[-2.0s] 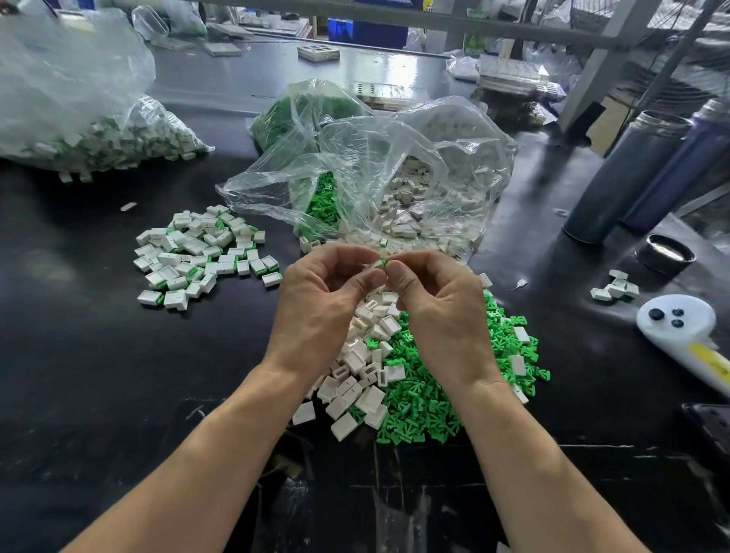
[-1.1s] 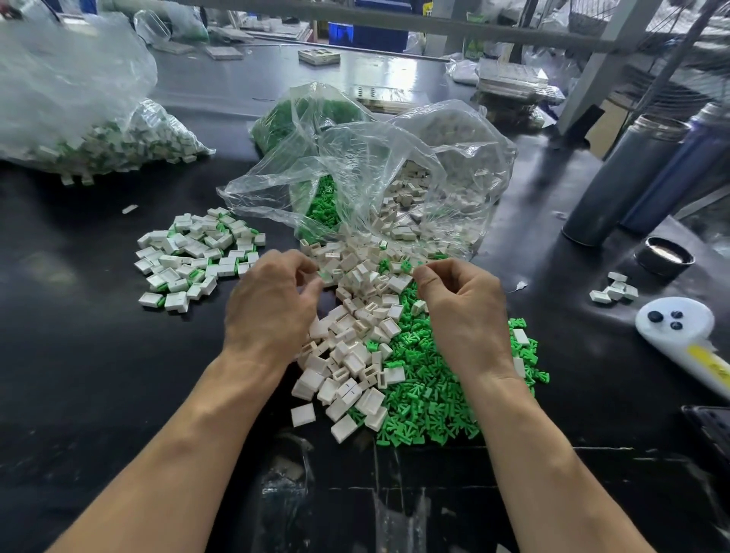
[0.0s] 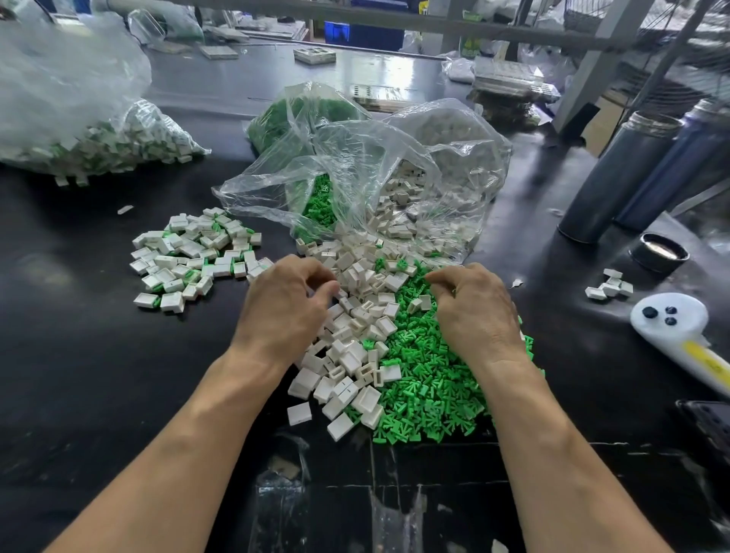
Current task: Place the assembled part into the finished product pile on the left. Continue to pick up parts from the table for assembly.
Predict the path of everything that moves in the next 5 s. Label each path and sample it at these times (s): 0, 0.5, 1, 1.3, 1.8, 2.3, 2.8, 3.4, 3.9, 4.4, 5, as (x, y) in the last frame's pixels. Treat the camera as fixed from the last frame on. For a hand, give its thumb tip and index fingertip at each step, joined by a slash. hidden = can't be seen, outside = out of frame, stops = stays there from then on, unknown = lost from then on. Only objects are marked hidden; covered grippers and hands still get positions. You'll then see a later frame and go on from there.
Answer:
white plastic housing: hidden (331, 299) (344, 297) (362, 271) (365, 267) (367, 268) (362, 270) (364, 273) (364, 281) (368, 273) (381, 270)
green plastic insert: hidden hidden (429, 278) (403, 265) (383, 262) (379, 265) (374, 270) (375, 272) (373, 281) (375, 273) (391, 270)
left hand: (336, 284)/(336, 281) (350, 302)/(352, 288) (351, 292)/(344, 292) (358, 271)/(355, 263) (359, 270)/(357, 261) (362, 266)/(357, 263) (364, 274)/(360, 263) (365, 278)/(365, 268) (359, 286)/(366, 275) (369, 277)/(369, 270) (379, 275)/(381, 270)
right hand: (434, 277)/(425, 274) (421, 284)/(417, 279) (431, 274)/(428, 275) (414, 262)/(411, 257) (397, 263)/(390, 258) (385, 267)/(382, 269) (376, 279)/(373, 271) (377, 278)/(376, 274) (376, 288)/(373, 283) (381, 278)/(373, 270) (406, 245)/(363, 300)

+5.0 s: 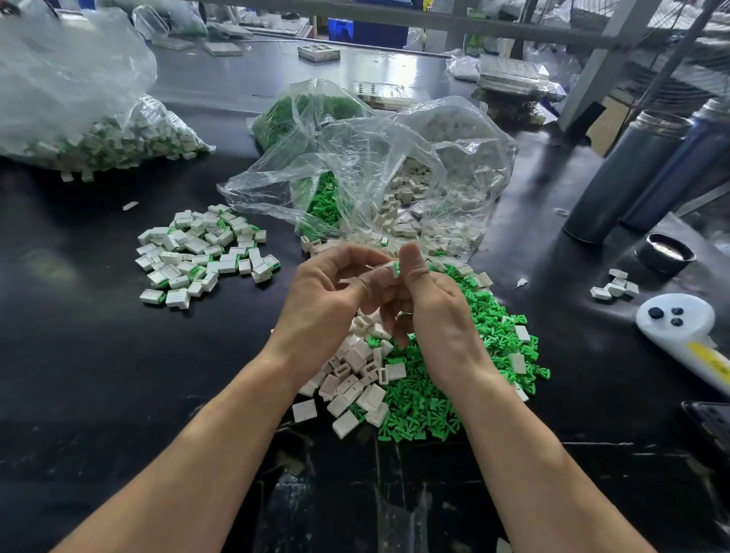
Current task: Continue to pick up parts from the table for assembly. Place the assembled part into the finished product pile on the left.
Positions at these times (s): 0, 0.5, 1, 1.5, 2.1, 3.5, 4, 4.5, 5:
white plastic housing: (387, 268) (398, 276) (405, 278) (402, 276) (382, 263) (273, 279) (267, 281) (260, 283) (260, 283)
green plastic insert: (397, 268) (409, 275) (412, 275) (401, 270) (388, 263) hidden hidden hidden hidden
left hand: (385, 273)/(387, 268) (404, 286)/(400, 275) (412, 281)/(409, 278) (405, 280)/(406, 278) (389, 273)/(384, 266) (280, 276)/(274, 271) (293, 270)/(287, 267) (344, 290)/(339, 286) (352, 292)/(348, 295)
right hand: (412, 243)/(369, 298) (417, 238)/(367, 287) (418, 253)/(371, 277) (418, 252)/(365, 264) (403, 249)/(393, 261) (438, 265)/(437, 283) (433, 287)/(431, 288) (414, 288)/(415, 291) (409, 290)/(413, 293)

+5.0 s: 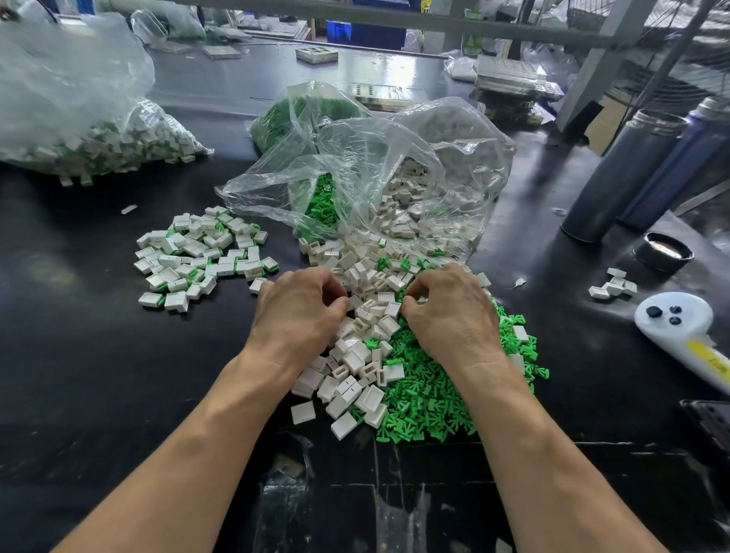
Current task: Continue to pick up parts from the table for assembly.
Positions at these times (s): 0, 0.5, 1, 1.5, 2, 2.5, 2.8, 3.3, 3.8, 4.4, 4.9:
white plastic housing: (344, 299) (347, 279) (348, 270) (348, 269) (363, 266) (362, 268) (363, 271) (366, 275) (368, 276) (366, 268) (367, 275)
green plastic insert: hidden hidden hidden (415, 279) (383, 263) (374, 276) (377, 273) (383, 267) (383, 269) (378, 270) (379, 277)
left hand: (350, 293)/(346, 296) (348, 275)/(349, 271) (351, 274)/(354, 259) (351, 275)/(352, 259) (361, 264)/(354, 256) (358, 272)/(360, 258) (368, 279)/(374, 259) (369, 282)/(373, 260) (372, 281)/(377, 266) (370, 274)/(371, 258) (368, 284)/(371, 274)
right hand: (407, 291)/(411, 293) (397, 292)/(405, 294) (423, 277)/(421, 281) (416, 277)/(419, 283) (390, 266)/(390, 269) (381, 284)/(380, 286) (382, 275)/(383, 276) (390, 272)/(391, 272) (386, 275)/(386, 272) (383, 277)/(381, 272) (386, 284)/(380, 275)

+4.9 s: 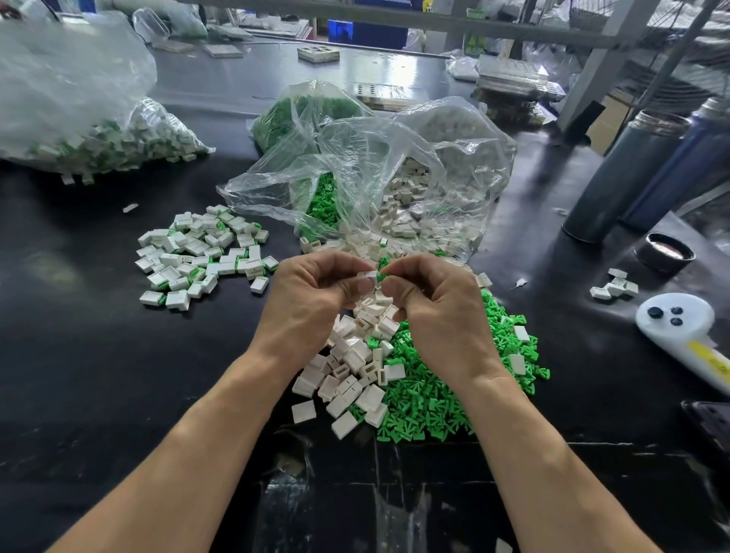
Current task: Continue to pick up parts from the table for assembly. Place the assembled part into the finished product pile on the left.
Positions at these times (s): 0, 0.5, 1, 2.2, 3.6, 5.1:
white plastic housing: (368, 275) (370, 278) (373, 273) (400, 275) (376, 264) hidden
left hand: (369, 283)/(372, 273) (370, 283)/(375, 275) (371, 279)/(375, 272) (408, 280)/(406, 274) (386, 272)/(378, 262) (304, 275)/(291, 281)
right hand: (387, 283)/(381, 275) (390, 280)/(384, 274) (388, 280)/(381, 273) (412, 245)/(370, 276) (391, 260)/(385, 262) (432, 281)/(430, 284)

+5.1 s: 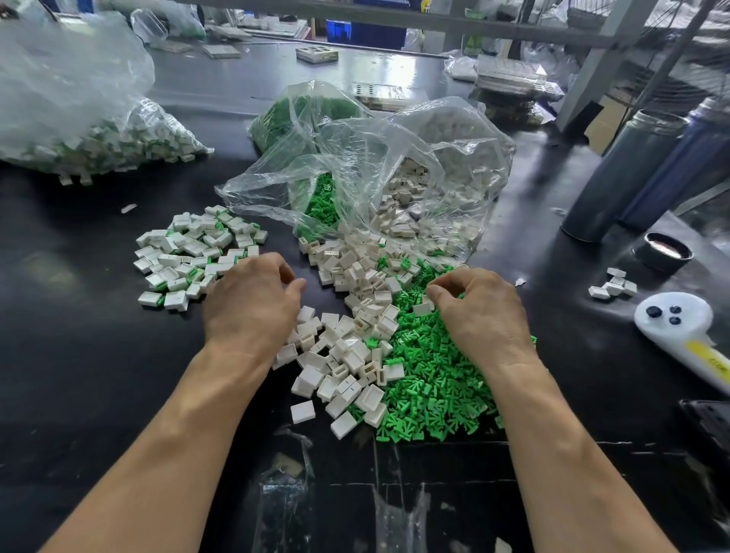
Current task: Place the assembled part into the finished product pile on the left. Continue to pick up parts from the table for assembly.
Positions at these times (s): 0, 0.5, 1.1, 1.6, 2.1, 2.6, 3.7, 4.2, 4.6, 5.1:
white plastic housing: hidden hidden (339, 304) (334, 305) (342, 276) (353, 274) (363, 272) stops
green plastic insert: hidden hidden hidden hidden hidden (401, 282) (380, 265) (379, 269) stops
left hand: (303, 275)/(290, 281) (340, 284)/(334, 296) (335, 292)/(339, 289) (355, 307)/(342, 298) (353, 279)/(345, 268) (360, 280)/(356, 262) (353, 279)/(375, 267) (354, 275)/(377, 273) (367, 279)/(377, 271) (370, 276)/(370, 274)
right hand: (431, 281)/(429, 284) (411, 291)/(419, 284) (407, 286)/(412, 283) (399, 294)/(404, 285) (402, 292)/(406, 288) (400, 285)/(395, 272) (391, 268)/(389, 261) (385, 273)/(384, 266) (381, 276)/(379, 271) (380, 275)/(380, 273)

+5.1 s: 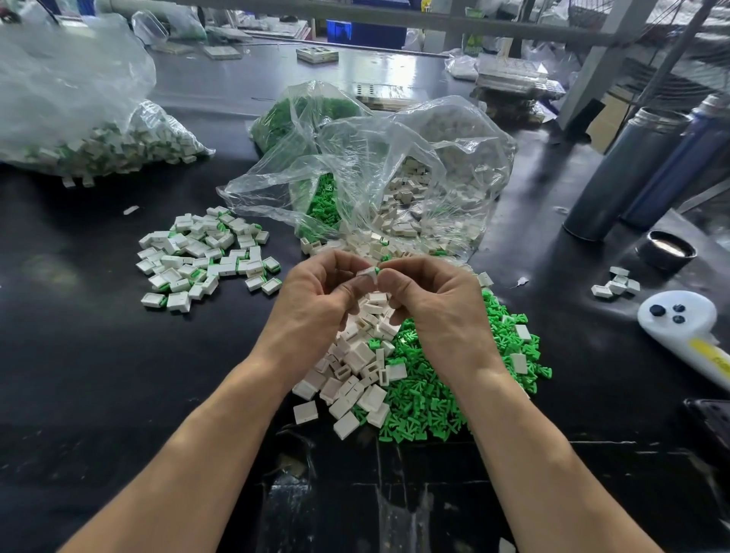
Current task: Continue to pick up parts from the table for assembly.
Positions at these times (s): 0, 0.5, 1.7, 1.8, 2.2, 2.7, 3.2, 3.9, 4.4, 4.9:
white plastic housing: (366, 274) (371, 284) (375, 276) (385, 279) (402, 280) (402, 281) (402, 282) (401, 280) (380, 265) (377, 276)
green plastic insert: (376, 271) (379, 282) (386, 274) (397, 276) (411, 276) (412, 280) hidden hidden (387, 263) (387, 267)
left hand: (371, 276)/(371, 274) (369, 291)/(371, 286) (374, 280)/(373, 274) (382, 281)/(382, 274) (406, 287)/(407, 284) (406, 289)/(405, 282) (408, 290)/(408, 282) (408, 288)/(409, 280) (387, 273)/(384, 265) (392, 283)/(381, 269)
right hand: (381, 275)/(381, 273) (380, 287)/(378, 284) (401, 257)/(379, 286) (415, 245)/(374, 289) (420, 248)/(370, 274) (426, 241)/(378, 286) (422, 250)/(375, 276) (424, 246)/(376, 277) (413, 242)/(394, 269) (392, 264)/(388, 271)

